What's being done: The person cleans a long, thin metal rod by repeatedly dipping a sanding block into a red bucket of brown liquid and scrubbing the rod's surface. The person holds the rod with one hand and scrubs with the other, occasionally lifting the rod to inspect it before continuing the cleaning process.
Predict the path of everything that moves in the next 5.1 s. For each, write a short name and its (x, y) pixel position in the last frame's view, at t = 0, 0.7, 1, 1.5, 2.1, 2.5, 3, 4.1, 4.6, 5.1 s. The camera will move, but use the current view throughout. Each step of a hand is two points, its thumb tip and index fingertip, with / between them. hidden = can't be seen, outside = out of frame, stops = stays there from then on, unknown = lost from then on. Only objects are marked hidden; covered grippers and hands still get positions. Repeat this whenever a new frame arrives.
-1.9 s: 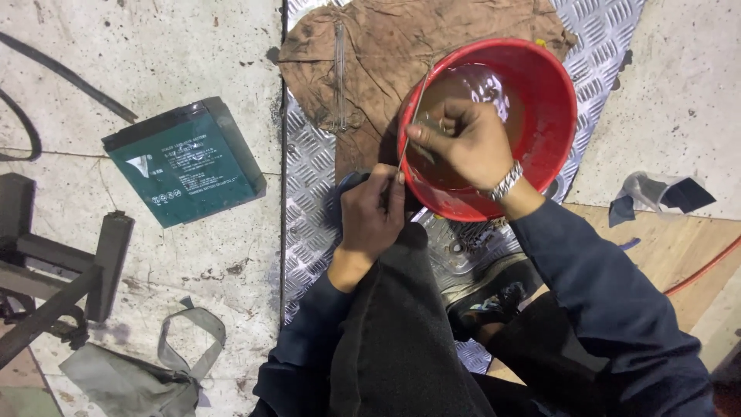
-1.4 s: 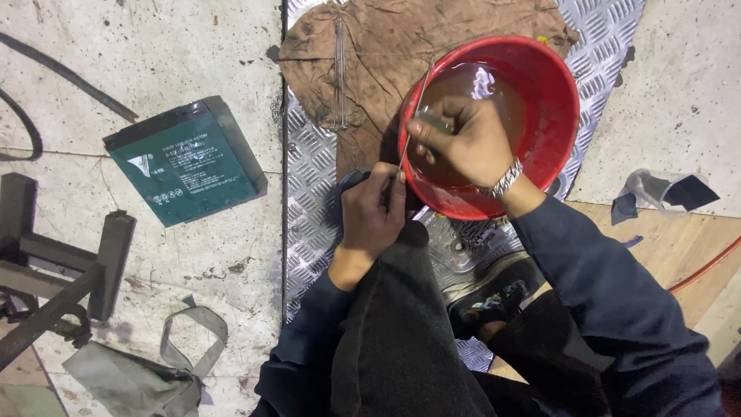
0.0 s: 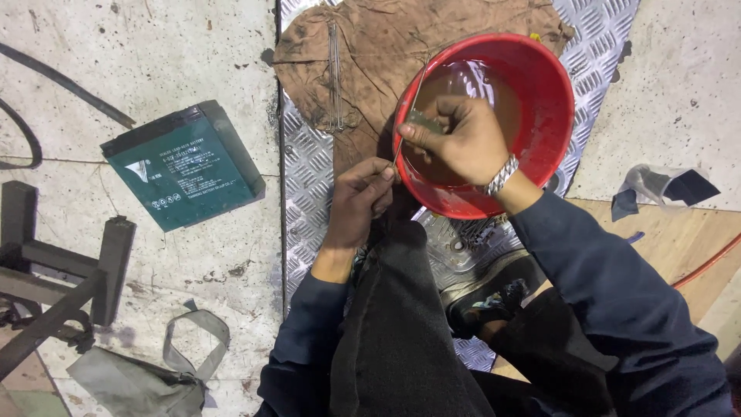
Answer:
thin metal rod: (409, 117) (410, 116) (412, 114) (410, 114) (411, 116) (412, 113) (410, 123) (403, 157) (399, 172) (403, 168)
gray-green sanding pad: (424, 123) (427, 117) (431, 115) (426, 121) (435, 100) (440, 83) (436, 99) (423, 136) (418, 160) (424, 148)
left hand: (391, 167)/(400, 179) (395, 170)/(400, 182) (395, 170)/(400, 184) (393, 167)/(399, 180) (396, 167)/(401, 182) (394, 169)/(398, 184) (391, 183)/(398, 187) (389, 199)/(399, 208) (384, 211)/(400, 207) (388, 211)/(398, 202)
right hand: (400, 128)/(418, 130) (406, 119)/(424, 123) (405, 118)/(424, 124) (402, 127)/(421, 131) (410, 104)/(425, 111) (416, 86)/(436, 101) (407, 100)/(429, 118) (401, 140)/(412, 144) (399, 163)/(411, 163) (402, 148)/(420, 153)

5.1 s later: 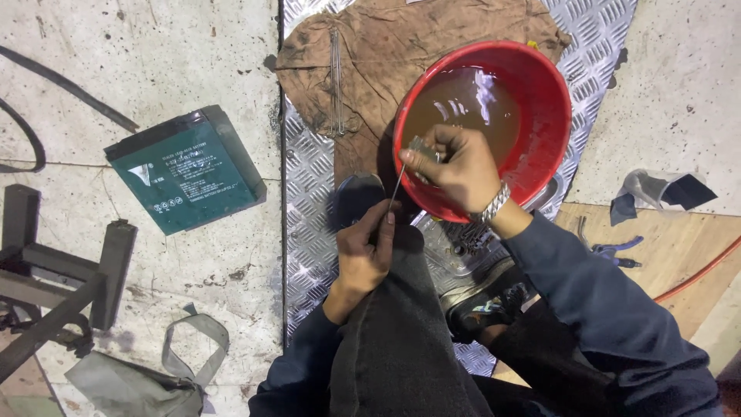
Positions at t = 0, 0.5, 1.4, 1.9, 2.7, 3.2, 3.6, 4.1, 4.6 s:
gray-green sanding pad: (423, 152) (425, 153) (425, 161) (424, 163) (431, 137) (429, 142) (427, 143) (425, 160) (433, 132)
left hand: (387, 214)/(397, 205) (388, 212)/(397, 201) (394, 205)/(405, 203) (397, 202)/(405, 202) (395, 199)/(409, 208) stops
right hand: (401, 152)/(419, 157) (402, 155)/(415, 163) (405, 165)/(423, 172) (402, 170)/(423, 174) (411, 140)/(432, 150) (407, 144)/(428, 155) (407, 144)/(428, 155) (404, 162)/(422, 171) (413, 134)/(432, 146)

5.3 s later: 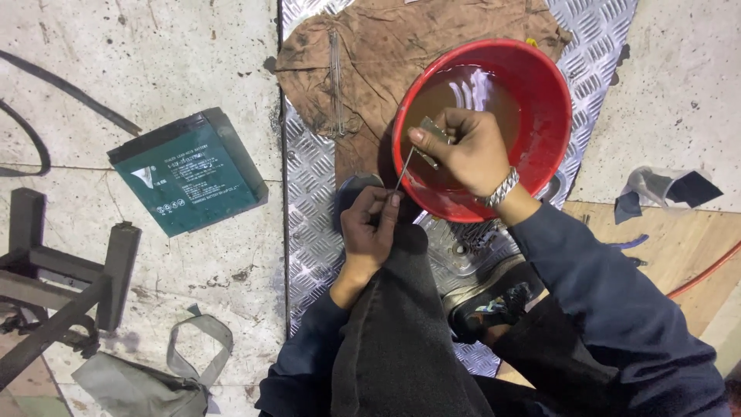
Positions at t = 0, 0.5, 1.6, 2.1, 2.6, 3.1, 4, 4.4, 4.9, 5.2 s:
gray-green sanding pad: (433, 132) (423, 164) (426, 162) (451, 139) (447, 151) (435, 155) (446, 155) stops
right hand: (413, 133)/(431, 146) (401, 163)/(418, 173) (401, 164)/(418, 174) (433, 133)/(443, 145) (430, 144)/(433, 149) (413, 159)/(424, 153) (420, 152)/(427, 155) (418, 150)/(428, 158) stops

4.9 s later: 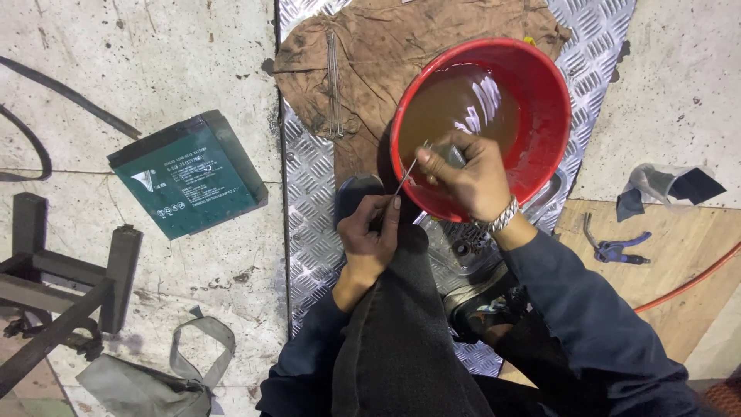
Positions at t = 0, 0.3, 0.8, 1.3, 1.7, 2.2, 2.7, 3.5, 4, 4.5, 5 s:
gray-green sanding pad: (446, 155) (446, 153) (444, 153) (443, 152) (446, 152) (446, 152) (440, 157) (438, 155) (443, 142) (433, 167) (446, 146)
right hand: (416, 151)/(426, 159) (415, 146)/(427, 157) (415, 149)/(425, 158) (415, 148)/(425, 156) (414, 149)/(424, 157) (417, 151)/(427, 159) (405, 155)/(418, 162) (408, 154)/(419, 164) (413, 139)/(426, 152) (403, 166)/(416, 174) (418, 144)/(431, 156)

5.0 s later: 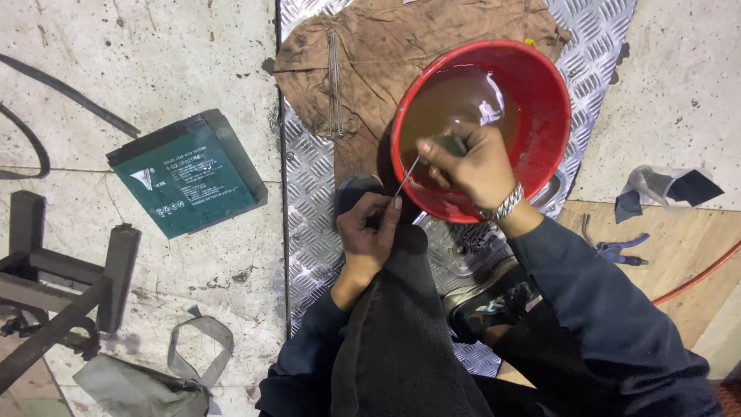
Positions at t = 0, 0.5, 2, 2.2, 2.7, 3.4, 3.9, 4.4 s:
gray-green sanding pad: (447, 146) (449, 152) (457, 143) (444, 164) (456, 146) (444, 166) (452, 142) (480, 134)
right hand: (419, 144)/(432, 157) (417, 153)/(429, 163) (428, 138)/(440, 155) (416, 163)/(432, 174) (427, 142)/(439, 159) (411, 165)/(424, 180) (425, 139)/(436, 154) (453, 127)/(456, 135)

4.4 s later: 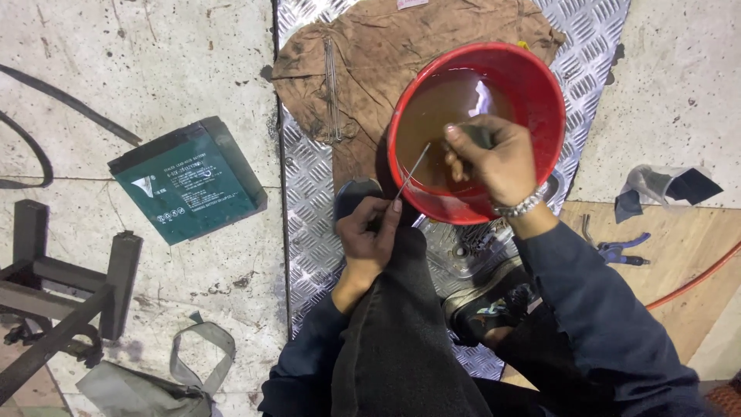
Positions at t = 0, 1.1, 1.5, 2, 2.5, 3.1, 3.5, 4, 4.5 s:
thin metal rod: (412, 171) (431, 184) (430, 180) (435, 179) (434, 174) (431, 175) stops
gray-green sanding pad: (475, 137) (435, 158) (437, 152) (447, 146) (430, 155) (420, 164) (427, 161) stops
left hand: (397, 201)/(395, 215) (417, 206)/(415, 214) (411, 204)/(411, 217) (411, 205)/(410, 217) (421, 202)/(422, 211) (412, 207)/(415, 216) (411, 207)/(413, 216) (413, 208)/(415, 215) (407, 209)/(408, 221)
right hand: (448, 130)/(451, 138) (449, 156)/(447, 160) (451, 149)/(446, 150) (461, 141)/(458, 144) (439, 151)/(445, 157) (435, 158)/(436, 163) (434, 146)/(437, 158) (440, 147)/(443, 161) (443, 148)/(439, 158)

